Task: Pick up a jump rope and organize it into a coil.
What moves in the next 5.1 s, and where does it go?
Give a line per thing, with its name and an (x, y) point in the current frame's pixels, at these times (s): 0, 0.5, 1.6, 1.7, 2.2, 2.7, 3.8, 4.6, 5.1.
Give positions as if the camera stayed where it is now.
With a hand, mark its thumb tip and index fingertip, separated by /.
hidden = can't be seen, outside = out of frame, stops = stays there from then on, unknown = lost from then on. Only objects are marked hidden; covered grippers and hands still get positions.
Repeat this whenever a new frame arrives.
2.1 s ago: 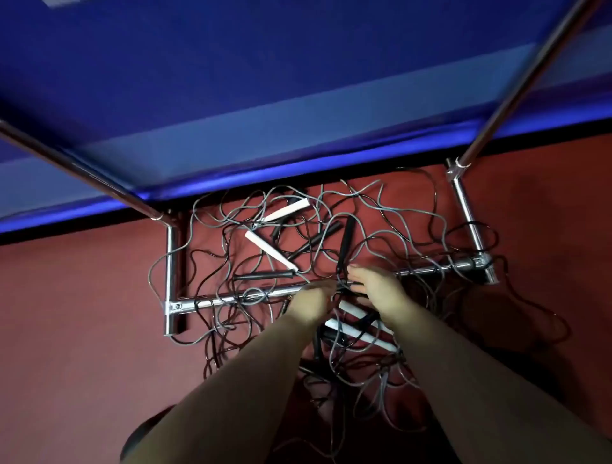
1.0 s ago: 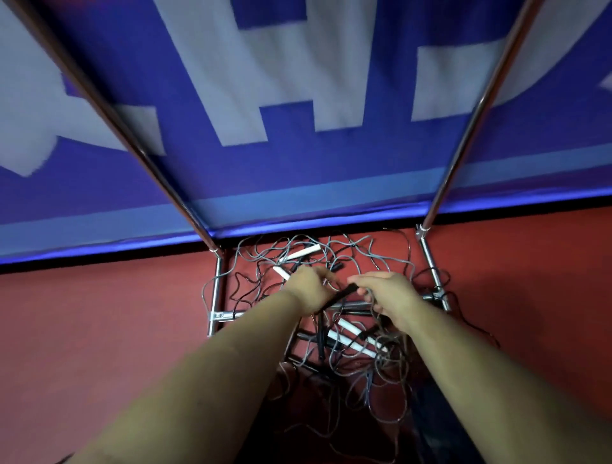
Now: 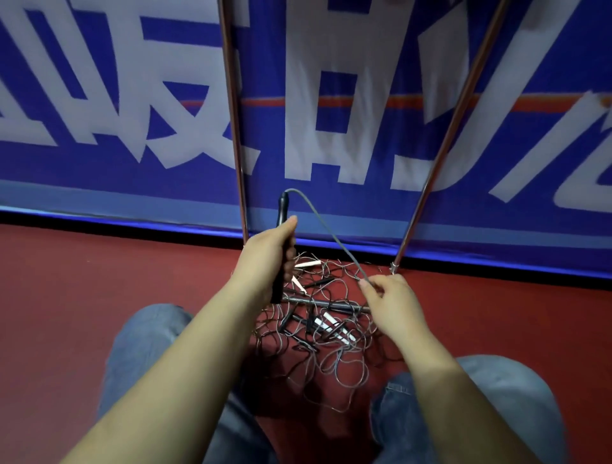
gray jump rope with black handles: (284, 244) (322, 277) (288, 281) (285, 284) (305, 272) (297, 250) (319, 247) (314, 222) (321, 257)
left hand: (297, 219)/(291, 242) (343, 284)/(347, 286) (310, 265)/(317, 284) (303, 265)/(313, 282) (326, 282)/(330, 268) (317, 243)/(318, 252) (336, 261)/(338, 247) (331, 190)/(338, 207) (340, 268)/(341, 253)
right hand: (362, 280)/(360, 286) (382, 249)/(373, 249) (330, 296)/(323, 291) (332, 293)/(327, 291) (355, 250)/(352, 250) (335, 244)/(331, 239) (369, 223)/(355, 229) (329, 265)/(327, 267) (366, 236)/(351, 244)

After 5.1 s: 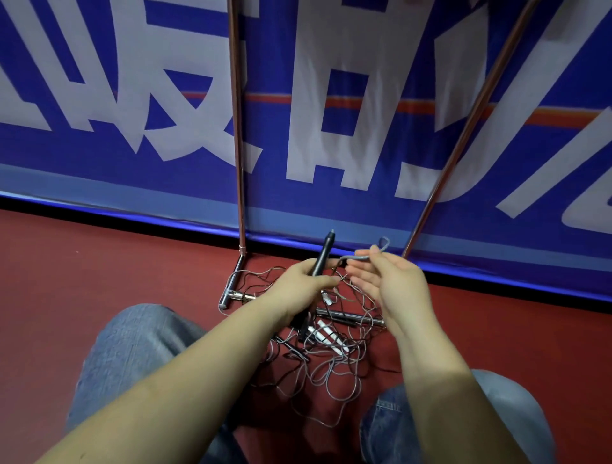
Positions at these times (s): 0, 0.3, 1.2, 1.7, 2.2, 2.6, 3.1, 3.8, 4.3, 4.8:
gray jump rope with black handles: (320, 266) (314, 253) (289, 246) (315, 232) (315, 236) (308, 245) (308, 237) (314, 221) (305, 247) (294, 227)
left hand: (340, 280)/(342, 264) (334, 254)/(332, 263) (313, 238)/(316, 230) (335, 237)/(329, 239) (338, 215)/(338, 228) (329, 247)/(332, 242) (326, 239)/(323, 245) (338, 195)/(348, 204) (322, 256)/(321, 244) (312, 215)/(317, 224)
right hand: (371, 247)/(354, 255) (388, 215)/(370, 222) (353, 246)/(341, 255) (372, 164)/(355, 170) (323, 272)/(323, 272) (354, 239)/(347, 243) (363, 196)/(355, 195) (324, 257)/(326, 262) (350, 218)/(337, 217) (333, 230)/(332, 218)

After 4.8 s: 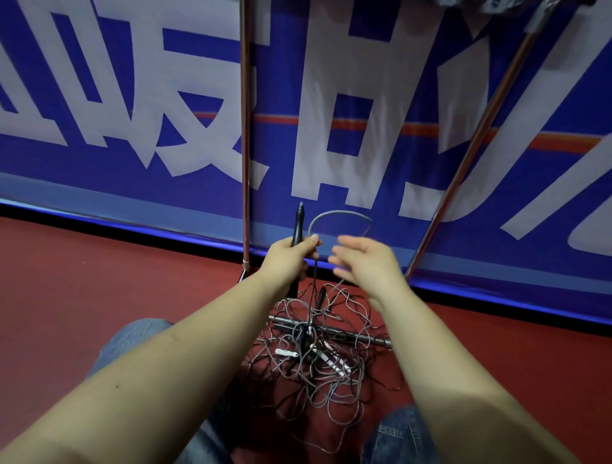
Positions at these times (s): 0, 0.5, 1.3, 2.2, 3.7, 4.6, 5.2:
gray jump rope with black handles: (298, 247) (312, 227) (311, 229) (316, 275) (304, 358) (337, 347) (327, 330)
left hand: (316, 235)/(321, 244) (336, 204)/(345, 209) (329, 218)/(335, 225) (340, 275)/(342, 283) (328, 352)/(345, 363) (343, 375)/(345, 392) (332, 363)/(339, 372)
right hand: (337, 250)/(335, 239) (335, 261)/(327, 264) (350, 207)/(347, 200) (372, 215)/(367, 216) (360, 292)/(351, 285) (408, 291)/(385, 307) (383, 292)/(362, 320)

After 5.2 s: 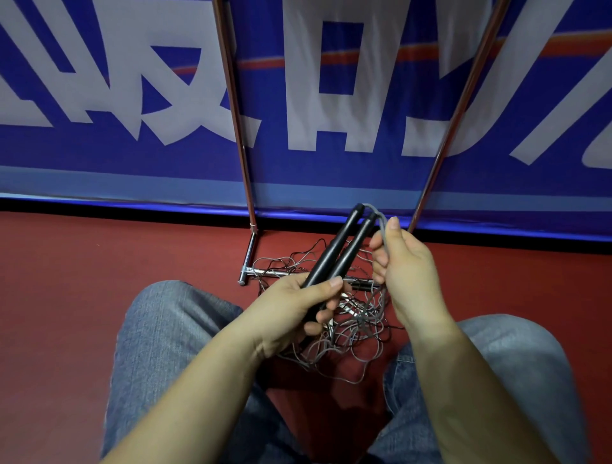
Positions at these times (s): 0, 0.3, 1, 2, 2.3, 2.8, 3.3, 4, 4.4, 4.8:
gray jump rope with black handles: (337, 258) (288, 227) (282, 263) (327, 275) (338, 270) (352, 261) (317, 256) (309, 315) (321, 331) (339, 287)
left hand: (345, 286)/(352, 295) (300, 231)/(316, 240) (292, 277)/(285, 278) (315, 277)/(339, 307) (328, 303)/(330, 284) (323, 246)/(323, 245) (276, 217)/(293, 239) (293, 273)/(296, 286) (304, 274)/(312, 301) (299, 254)/(329, 253)
right hand: (389, 217)/(371, 246) (327, 249)/(319, 281) (300, 284)/(301, 292) (329, 227)/(325, 256) (347, 226)/(328, 247) (379, 223)/(339, 235) (281, 273)/(287, 299) (300, 284)/(299, 287) (304, 275)/(308, 305) (307, 261)/(315, 294)

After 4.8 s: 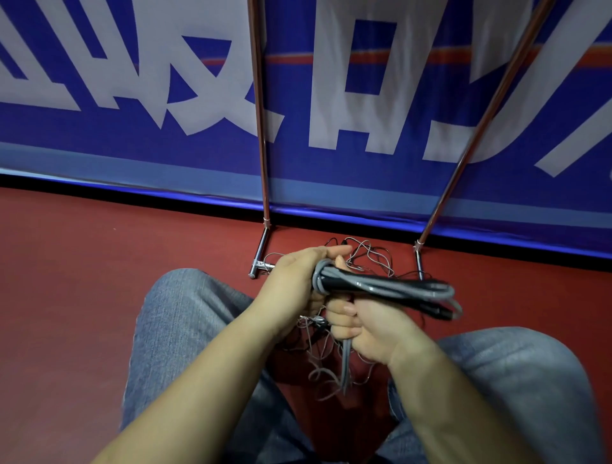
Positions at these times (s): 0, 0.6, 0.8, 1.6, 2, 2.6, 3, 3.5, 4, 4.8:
gray jump rope with black handles: (363, 286) (314, 265) (314, 280) (362, 288) (341, 257) (324, 277) (331, 299) (357, 290) (339, 253) (345, 288)
left hand: (324, 250)/(354, 252) (283, 229)/(293, 251) (303, 246)/(307, 266) (330, 246)/(355, 264) (304, 231)/(325, 247) (318, 239)/(317, 261) (331, 247)/(329, 269) (334, 234)/(348, 262) (307, 217)/(323, 237) (338, 232)/(342, 256)
right hand: (332, 258)/(339, 291) (300, 283)/(312, 306) (319, 278)/(322, 281) (349, 258)/(340, 283) (326, 273)/(313, 299) (322, 280)/(338, 283) (326, 287)/(330, 295) (349, 249)/(330, 286) (333, 269)/(318, 305) (356, 262)/(366, 299)

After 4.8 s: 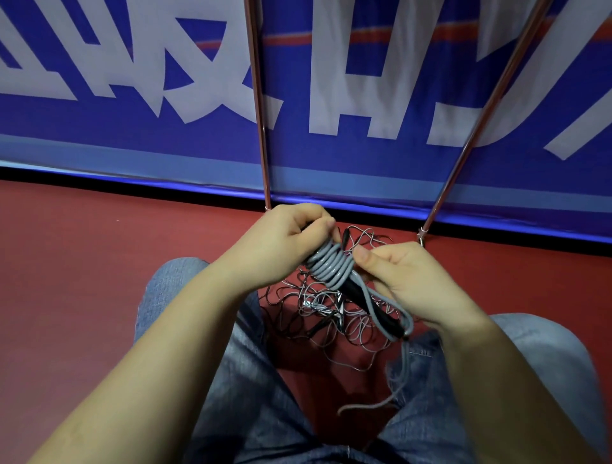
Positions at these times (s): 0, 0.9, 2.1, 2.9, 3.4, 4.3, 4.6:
gray jump rope with black handles: (342, 276) (328, 241) (349, 255) (323, 242) (325, 274) (337, 244) (345, 240)
left hand: (336, 218)/(339, 243) (294, 207)/(309, 221) (310, 204)/(327, 228) (286, 206)/(301, 223) (316, 221)/(320, 242) (297, 222)/(312, 237) (298, 205)/(319, 223)
right hand: (354, 248)/(365, 286) (325, 264)/(320, 284) (362, 243)/(348, 257) (325, 268)/(324, 291) (341, 282)/(356, 300) (346, 257)/(349, 269) (360, 240)/(362, 268)

